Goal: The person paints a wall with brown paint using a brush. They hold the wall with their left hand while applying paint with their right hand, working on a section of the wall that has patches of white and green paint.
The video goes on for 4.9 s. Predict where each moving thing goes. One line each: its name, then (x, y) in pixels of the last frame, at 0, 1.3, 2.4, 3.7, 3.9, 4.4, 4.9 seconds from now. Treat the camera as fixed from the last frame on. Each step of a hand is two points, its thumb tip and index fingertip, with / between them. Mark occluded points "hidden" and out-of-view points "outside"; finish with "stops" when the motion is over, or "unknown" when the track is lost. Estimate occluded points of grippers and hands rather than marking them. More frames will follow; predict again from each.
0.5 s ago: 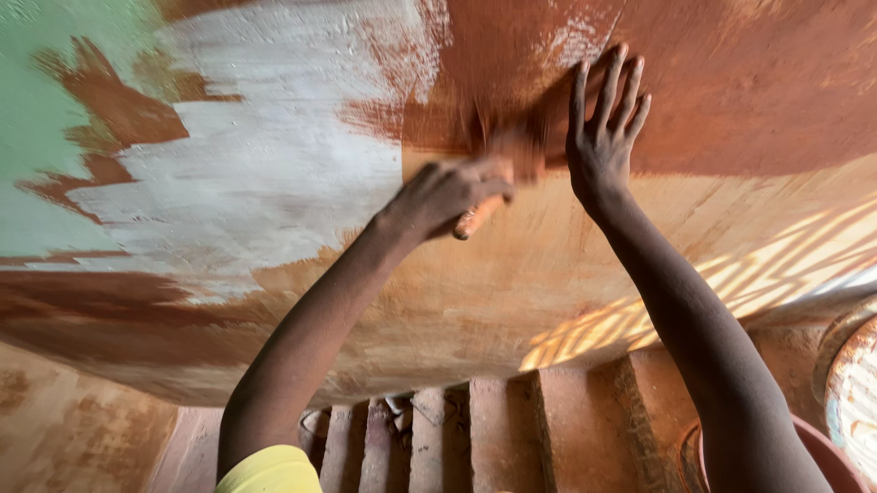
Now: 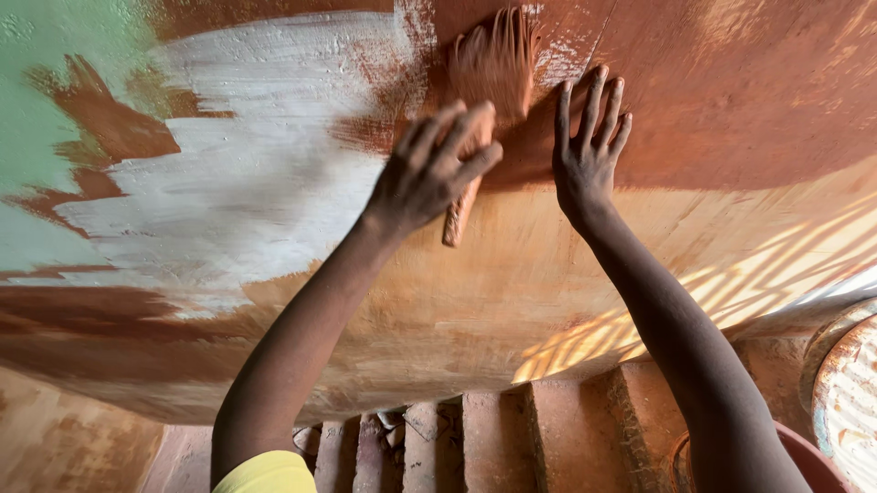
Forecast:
paintbrush coated in brown paint: (480, 123) (474, 67) (498, 92) (584, 148) (580, 161) (559, 172) (529, 203)
left hand: (471, 155)/(491, 146) (465, 102)/(490, 86) (494, 122)/(522, 86) (489, 173)/(484, 52) (488, 178)/(482, 56) (467, 154)/(474, 51) (434, 117)/(482, 41)
right hand: (588, 143)/(572, 87) (543, 119)/outside (505, 192)/(577, 59) (565, 192)/(575, 149) (579, 200)/(587, 162) (579, 188)/(575, 165) (542, 220)/(534, 185)

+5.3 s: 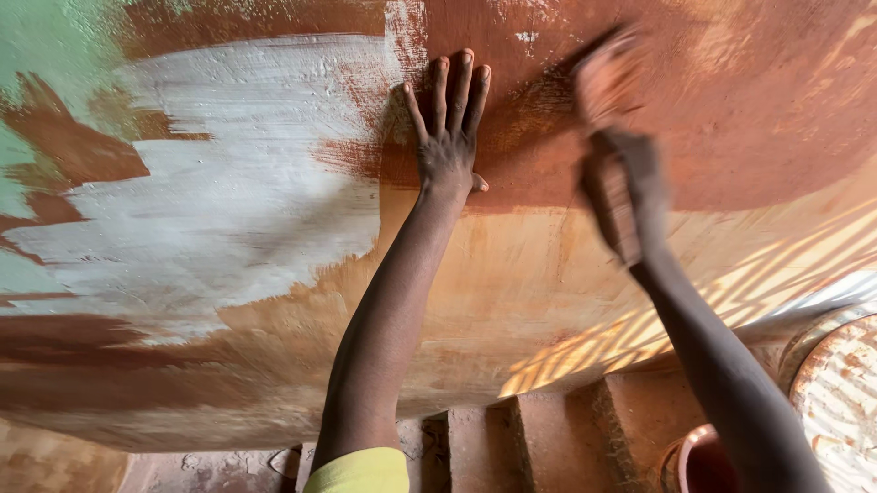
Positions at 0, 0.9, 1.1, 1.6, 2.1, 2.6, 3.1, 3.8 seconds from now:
paintbrush coated in brown paint: (610, 144) (697, 115) (754, 75) (795, 77) (639, 138) (601, 162) (653, 132) (554, 200)
right hand: (595, 164)/(607, 142) (660, 122)/(679, 99) (730, 86)/(752, 57) (763, 102)/(782, 61) (616, 160)/(615, 137) (582, 193)/(594, 160) (624, 162)/(634, 130) (566, 214)/(553, 194)

